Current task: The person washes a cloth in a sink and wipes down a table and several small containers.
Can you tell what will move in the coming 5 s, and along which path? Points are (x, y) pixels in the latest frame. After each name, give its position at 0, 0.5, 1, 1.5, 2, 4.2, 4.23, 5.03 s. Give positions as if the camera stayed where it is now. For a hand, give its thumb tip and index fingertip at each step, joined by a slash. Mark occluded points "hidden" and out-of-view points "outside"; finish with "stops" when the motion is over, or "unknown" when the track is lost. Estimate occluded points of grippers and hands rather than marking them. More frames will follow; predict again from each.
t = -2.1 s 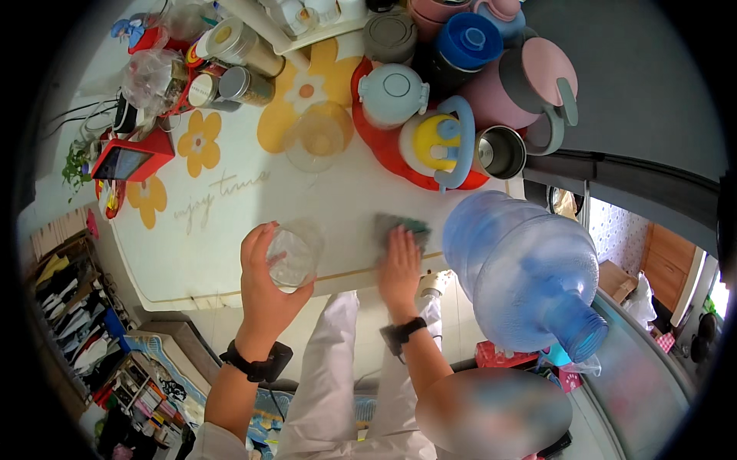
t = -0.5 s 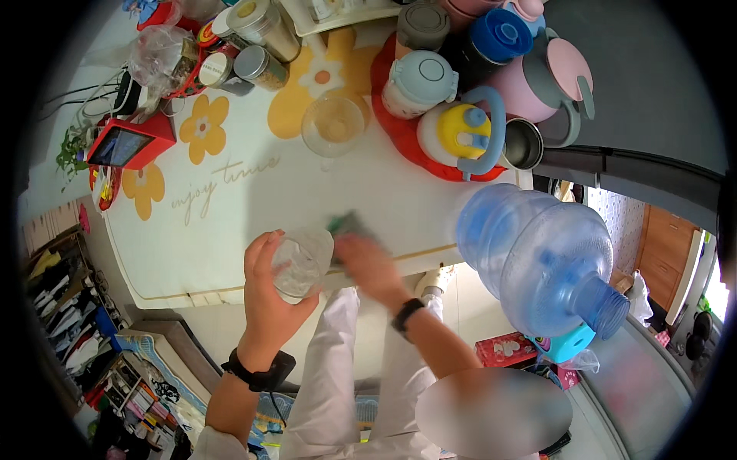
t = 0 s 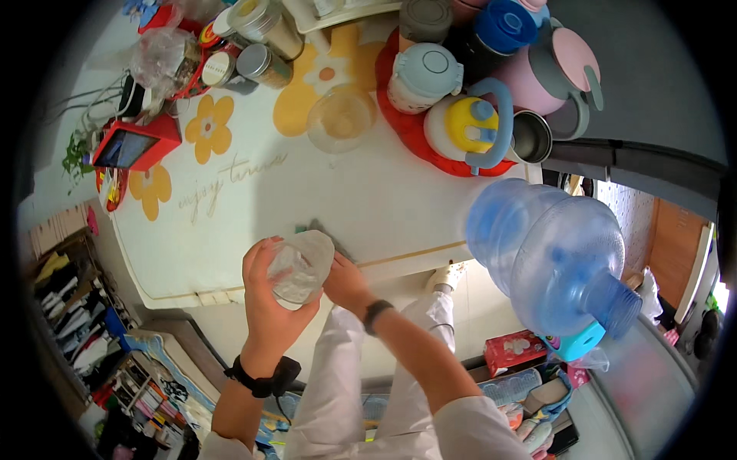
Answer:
gray-green cloth: (325, 238) (376, 235) (426, 216) (285, 248) (241, 292) (375, 137) (377, 136) (332, 96)
clear drinking glass: (299, 268) (244, 276) (191, 316) (154, 335) (199, 298) (358, 160) stops
clear ribbed glass bowl: (342, 120) (342, 120) (342, 120) (342, 120) (342, 120) (192, 192) (190, 191) (184, 197)
left hand: (313, 294)/(268, 240) (283, 297)/(229, 246) (235, 321)/(178, 282) (192, 341)/(143, 310) (228, 292)/(186, 235) (211, 239)/(226, 227) (209, 241)/(225, 229) (211, 256)/(230, 243)
right hand: (329, 263)/(319, 240) (358, 261)/(369, 235) (398, 240)/(411, 215) (298, 275)/(288, 251) (237, 297)/(233, 285) (350, 127)/(378, 121) (352, 125)/(380, 119) (328, 119)/(328, 91)

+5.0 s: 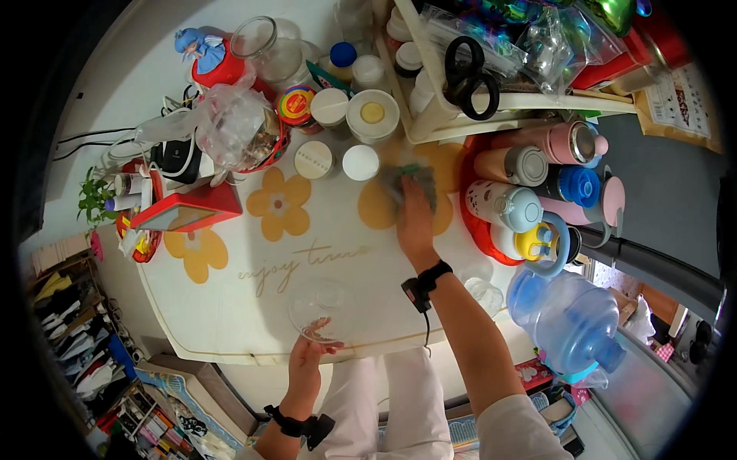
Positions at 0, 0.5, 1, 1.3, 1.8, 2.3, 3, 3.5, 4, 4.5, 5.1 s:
gray-green cloth: (410, 184) (409, 165) (394, 229) (440, 172) (414, 166) (413, 176) (350, 285) (428, 194) (435, 207) (441, 220) (414, 228)
clear ribbed glass bowl: (320, 308) (327, 310) (325, 303) (328, 305) (320, 304) (327, 304) (319, 301) (316, 311) (325, 313) (334, 327) (324, 323)
left hand: (318, 342)/(325, 323) (322, 342)/(330, 325) (321, 338)/(329, 320) (323, 339)/(333, 324) (318, 338)/(326, 321) (322, 338)/(331, 321) (314, 336)/(326, 322) (310, 350)/(321, 330) (312, 352)/(320, 327) (318, 361)/(329, 339) (309, 361)/(317, 335)
right hand: (405, 205)/(407, 178) (401, 180)/(399, 154) (403, 242)/(396, 223) (439, 176)/(445, 159) (399, 180)/(400, 158) (402, 200)/(397, 181) (344, 301)/(337, 287) (412, 223)/(419, 196) (318, 318)/(312, 305) (424, 241)/(425, 221) (392, 246)/(395, 232)

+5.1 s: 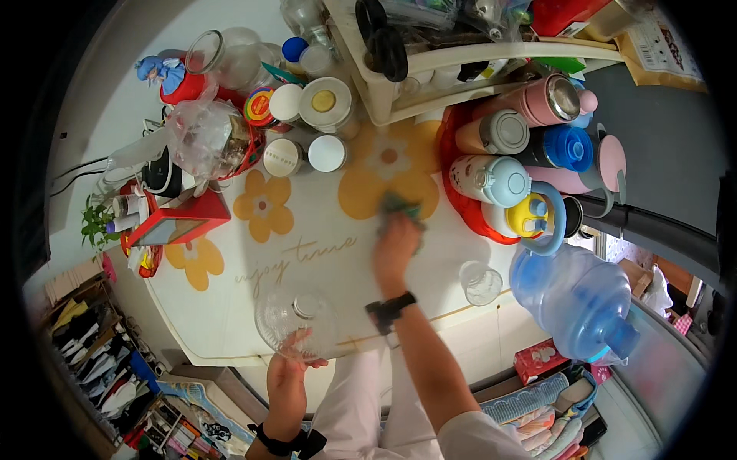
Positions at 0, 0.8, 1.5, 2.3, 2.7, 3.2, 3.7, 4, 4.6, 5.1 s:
gray-green cloth: (402, 214) (338, 236) (417, 157) (373, 266) (456, 242) (447, 227) (438, 211) (382, 231) (416, 208) (377, 234)
clear ribbed glass bowl: (296, 320) (288, 312) (304, 309) (309, 313) (320, 321) (312, 318) (292, 335) (291, 332) (310, 331) (306, 330)
left hand: (291, 358)/(301, 332) (289, 354)/(303, 331) (296, 350)/(311, 325) (300, 354)/(317, 326) (314, 361)/(325, 335) (308, 363)/(318, 334) (287, 367)/(302, 346) (286, 366)/(299, 343) (297, 365)/(305, 342) (302, 371)/(307, 345)
right hand: (381, 234)/(383, 220) (335, 257)/(330, 251) (401, 187)/(402, 159) (398, 270)/(401, 259) (434, 248)/(445, 228) (336, 315)/(331, 301) (434, 230)/(436, 209) (417, 235)/(416, 222) (418, 231)/(422, 207) (384, 250)/(378, 238)

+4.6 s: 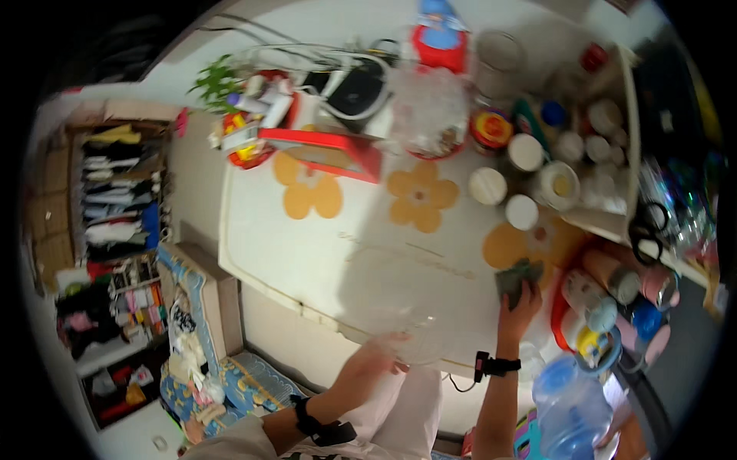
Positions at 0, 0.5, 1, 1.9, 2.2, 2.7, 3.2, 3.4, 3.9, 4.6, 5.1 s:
gray-green cloth: (518, 279) (473, 275) (482, 261) (449, 244) (460, 246) (412, 266) (472, 296) (386, 307) (451, 403) (453, 377) (495, 271)
clear ribbed glass bowl: (415, 336) (393, 341) (397, 365) (310, 342) (321, 350) (321, 369) (332, 379) (357, 381) (507, 305) (534, 242) (558, 248)
left hand: (387, 358)/(399, 340) (383, 363)/(397, 343) (379, 378)/(394, 362) (335, 361)/(351, 350) (341, 361)/(354, 356) (336, 379)/(352, 364) (344, 386)/(354, 377) (356, 377)/(361, 383) (468, 295)/(463, 304) (511, 256)/(510, 252) (383, 290)/(392, 283)
right hand: (508, 296)/(523, 281) (469, 290)/(472, 279) (476, 270)/(487, 260) (448, 261)/(450, 251) (468, 260)/(475, 244) (418, 281)/(422, 264) (466, 306)/(474, 292) (400, 321)/(399, 308) (449, 409)/(457, 399) (453, 385)/(461, 374) (496, 282)/(509, 269)

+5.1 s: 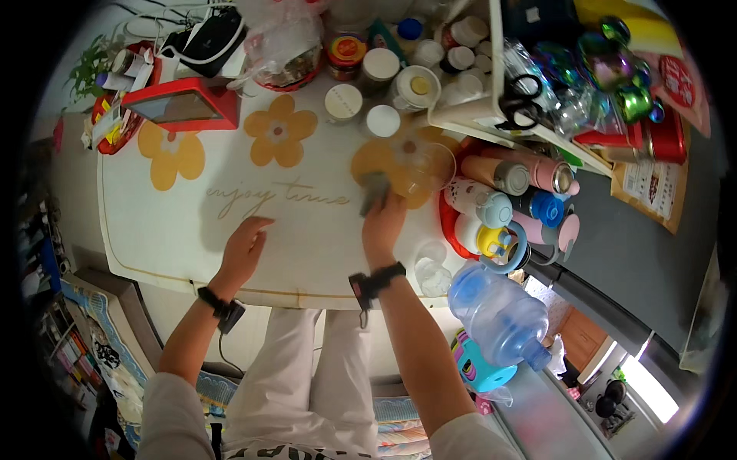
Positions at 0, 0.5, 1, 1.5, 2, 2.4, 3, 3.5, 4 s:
gray-green cloth: (375, 192) (404, 178) (389, 163) (367, 165) (375, 183) (402, 149) (268, 204) (336, 134) (306, 136)
left hand: (262, 235)/(270, 225) (262, 302)/(269, 294) (284, 306)/(292, 304) (288, 309)/(294, 308) (290, 366)/(294, 363) (239, 360)/(245, 357) (189, 344)/(194, 346) (190, 346)/(197, 349) (201, 346)/(208, 348)
right hand: (379, 203)/(390, 188) (406, 181)/(420, 178) (390, 169)/(403, 164) (373, 180)/(377, 162) (369, 194)/(382, 173) (401, 151)/(419, 137) (281, 214)/(281, 189) (333, 145)/(342, 132) (305, 149)/(315, 126)

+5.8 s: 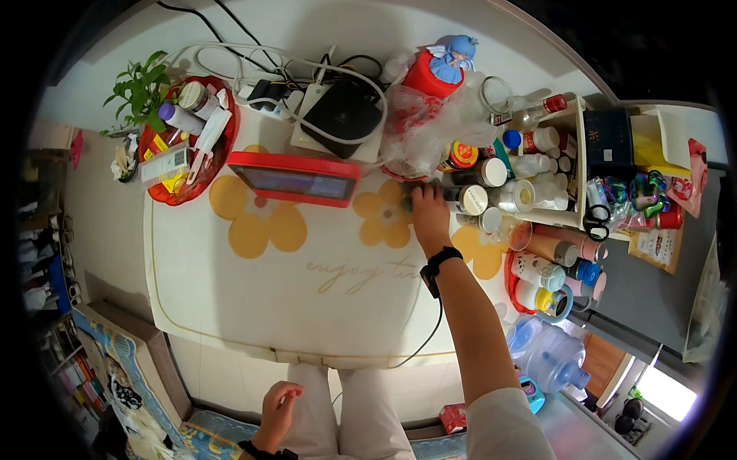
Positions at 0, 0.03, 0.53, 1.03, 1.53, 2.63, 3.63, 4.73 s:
gray-green cloth: (412, 195) (412, 195) (408, 197) (417, 194) (342, 246) (396, 222) (337, 185) (362, 279)
red smart display: (294, 179) (294, 179) (294, 179) (294, 179) (294, 179) (304, 184) (171, 245) (317, 197)
left hand: (294, 389)/(300, 391) (294, 389)/(300, 391) (299, 384)/(305, 387) (300, 383)/(304, 385) (231, 316)/(238, 305) (275, 207)/(277, 188) (138, 299)/(131, 283) (291, 222)/(295, 205)
right hand: (420, 202)/(421, 193) (422, 200)/(422, 191) (415, 200)/(418, 187) (426, 211)/(426, 199) (355, 250)/(355, 240) (402, 237)/(398, 222) (339, 203)/(336, 194) (370, 289)/(367, 277)

